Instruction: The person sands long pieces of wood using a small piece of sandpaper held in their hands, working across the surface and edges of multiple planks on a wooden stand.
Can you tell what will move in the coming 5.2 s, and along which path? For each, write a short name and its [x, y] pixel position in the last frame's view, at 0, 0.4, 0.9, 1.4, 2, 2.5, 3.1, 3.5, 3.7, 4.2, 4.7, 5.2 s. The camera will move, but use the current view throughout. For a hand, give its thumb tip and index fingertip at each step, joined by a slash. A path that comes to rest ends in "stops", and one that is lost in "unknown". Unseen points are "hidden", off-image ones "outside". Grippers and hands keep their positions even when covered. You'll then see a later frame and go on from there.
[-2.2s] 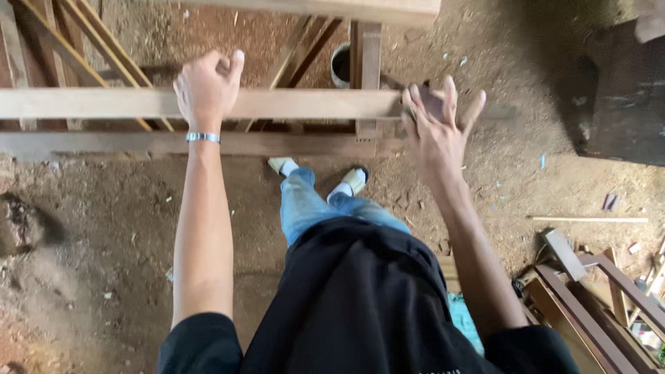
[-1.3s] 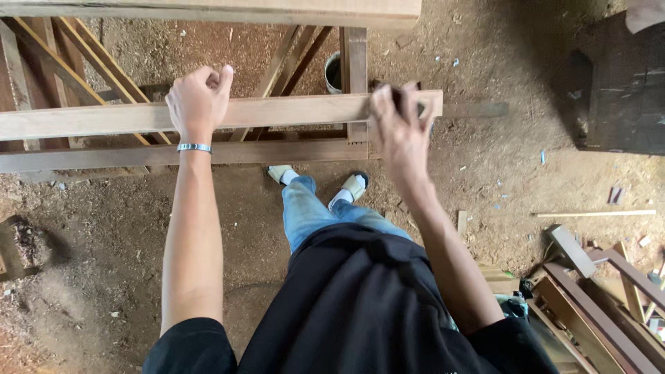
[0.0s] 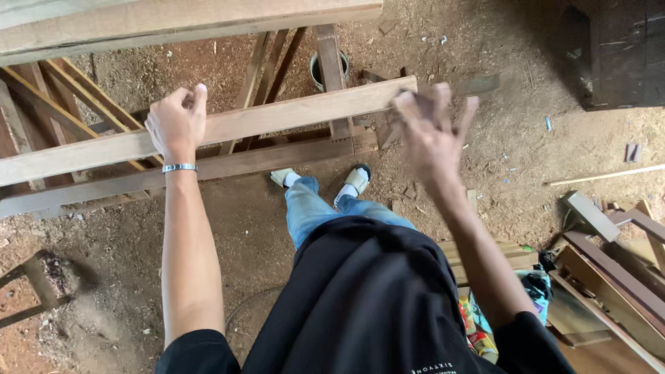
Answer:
small dark sandpaper piece: [421, 106] [437, 99] [426, 95] [416, 98] [421, 108] [441, 96] [469, 139] [423, 125] [359, 134] [308, 127] [336, 134] [287, 125]
long pale wooden plank: [187, 133] [188, 134] [193, 133] [190, 138] [190, 137] [198, 137] [202, 138] [177, 128] [177, 128] [177, 128] [201, 147] [245, 138]
left hand: [202, 87]/[199, 107] [205, 85]/[201, 105] [207, 84]/[202, 104] [208, 87]/[202, 104] [210, 90]/[206, 111] [216, 91]/[210, 114] [213, 90]/[208, 106] [307, 137]/[294, 118] [347, 138]/[338, 105] [302, 152]/[312, 128] [351, 156]/[345, 121] [305, 137]/[301, 112]
right hand: [394, 119]/[394, 95] [408, 108]/[412, 85] [425, 95]/[426, 73] [416, 106]/[423, 77] [420, 110]/[425, 85] [411, 93]/[419, 70] [502, 136]/[478, 132] [452, 112]/[426, 107] [389, 114]/[377, 116] [474, 99]/[471, 84] [468, 100]/[442, 94] [447, 100]/[430, 76]

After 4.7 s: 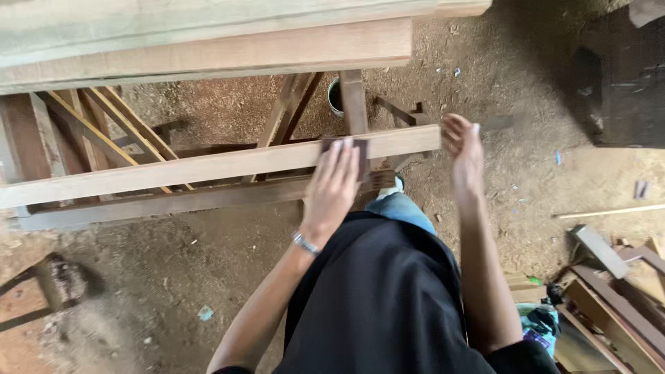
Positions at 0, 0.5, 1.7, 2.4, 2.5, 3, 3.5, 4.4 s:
small dark sandpaper piece: [345, 159] [297, 150] [417, 139] [445, 152] [417, 148] [414, 144] [349, 142] [226, 175]
long pale wooden plank: [213, 167] [257, 164] [228, 167] [234, 164] [233, 164] [234, 159] [242, 155] [224, 160]
left hand: [360, 180]/[355, 147] [315, 161]/[312, 138] [433, 155]/[442, 128] [450, 165]/[461, 141] [424, 165]/[438, 145] [426, 161]/[434, 138] [355, 157]/[365, 133] [257, 176]/[235, 161]
right hand: [477, 128]/[451, 120] [456, 127]/[440, 103] [430, 146]/[422, 131] [449, 116]/[419, 122] [431, 148]/[429, 123] [437, 147]/[433, 123] [430, 146]/[437, 116] [440, 147]/[443, 112]

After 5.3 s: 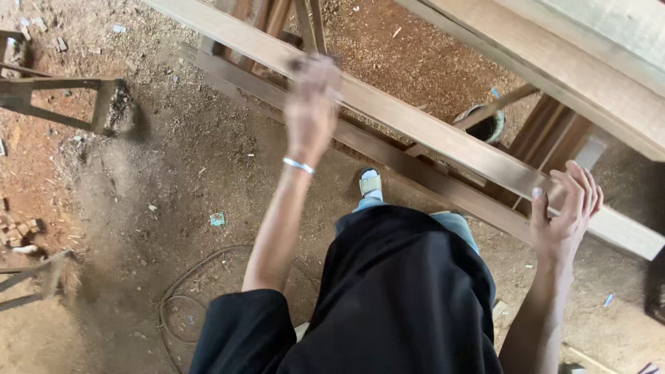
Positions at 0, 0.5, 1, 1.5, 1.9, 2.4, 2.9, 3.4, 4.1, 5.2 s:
small dark sandpaper piece: [312, 71] [200, 16] [158, 4] [321, 104] [432, 175] [570, 228] [660, 237] [646, 243] [664, 222] outside
long pale wooden plank: [374, 105] [362, 104] [380, 102] [399, 97] [409, 106] [409, 106] [420, 114] [429, 111] [428, 116] [424, 114]
left hand: [329, 93]/[342, 76] [218, 31]/[213, 5] [162, 9]/[149, 1] [324, 119]/[326, 95] [423, 172]/[430, 167] [481, 187]/[493, 156] [524, 189]/[534, 151] [587, 226]/[611, 186] [596, 226]/[617, 175] [597, 224]/[610, 171]
right hand: [539, 187]/[556, 177] [490, 170]/[508, 148] [495, 175]/[524, 157] [505, 149]/[533, 135] [488, 197]/[489, 171] [566, 229]/[567, 220] [650, 239]/outside [613, 249]/[653, 230] [630, 215]/[660, 198] [641, 218]/outside

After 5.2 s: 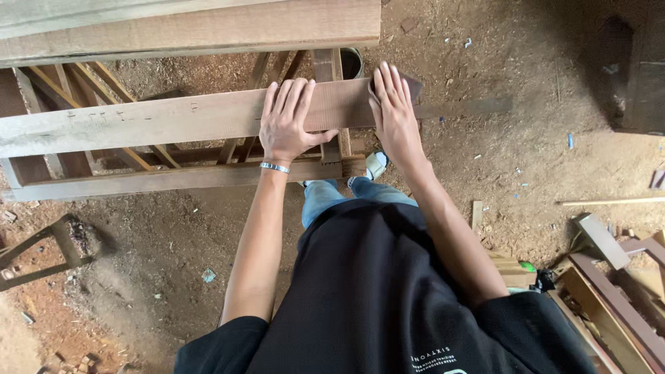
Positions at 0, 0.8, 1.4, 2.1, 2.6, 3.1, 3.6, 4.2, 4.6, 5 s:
small dark sandpaper piece: [397, 89] [400, 106] [408, 96] [405, 104] [400, 123] [396, 117] [396, 115] [408, 130] [406, 130] [409, 91]
long pale wooden plank: [189, 118] [175, 125] [173, 127] [189, 123] [189, 122] [196, 122] [191, 120] [194, 129] stops
right hand: [371, 100]/[378, 70] [397, 128]/[405, 97] [384, 100]/[399, 71] [382, 113]/[391, 83] [380, 133]/[387, 103] [391, 124]/[404, 97] [396, 125]/[403, 96] [391, 137]/[403, 109] [389, 152]/[389, 115] [395, 109]/[397, 77]

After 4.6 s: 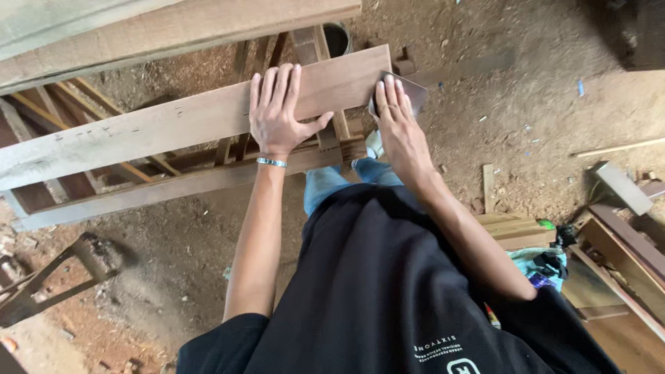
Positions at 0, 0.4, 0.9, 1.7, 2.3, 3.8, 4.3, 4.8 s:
small dark sandpaper piece: [401, 97] [400, 54] [380, 53] [394, 87] [393, 113] [153, 139] [166, 138] [151, 141]
long pale wooden plank: [181, 123] [183, 127] [178, 127] [174, 122] [169, 127] [146, 142] stops
left hand: [333, 111]/[295, 68] [335, 114]/[296, 68] [333, 110]/[294, 64] [332, 108]/[293, 65] [330, 104]/[288, 62] [170, 150]/[146, 129] [173, 153]/[167, 128] [177, 150]/[151, 130]
right hand: [387, 123]/[382, 83] [388, 76]/[385, 40] [379, 53]/[372, 28] [385, 109]/[391, 75] [394, 124]/[398, 101] [277, 163]/[272, 163] [230, 157]/[229, 156] [200, 152]/[170, 98]

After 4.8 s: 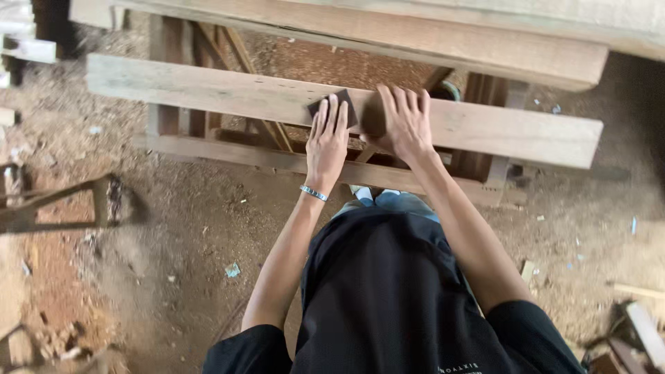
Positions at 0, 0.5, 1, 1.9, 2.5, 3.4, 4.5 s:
small dark sandpaper piece: [332, 110] [279, 115] [229, 115] [163, 84] [177, 89] [144, 74] [214, 110]
long pale wooden plank: [343, 109] [312, 109] [323, 115] [302, 113] [305, 112] [314, 114] [305, 113]
left hand: [346, 128]/[343, 101] [302, 123]/[282, 103] [245, 132]/[237, 109] [178, 97]/[185, 78] [189, 100]/[190, 85] [159, 78]/[167, 86] [228, 126]/[218, 104]
right hand: [365, 137]/[382, 83] [364, 145]/[379, 90] [400, 114]/[411, 109] [352, 94]/[358, 101] [359, 95]/[367, 107] [374, 96]/[379, 107] [361, 97]/[367, 106]

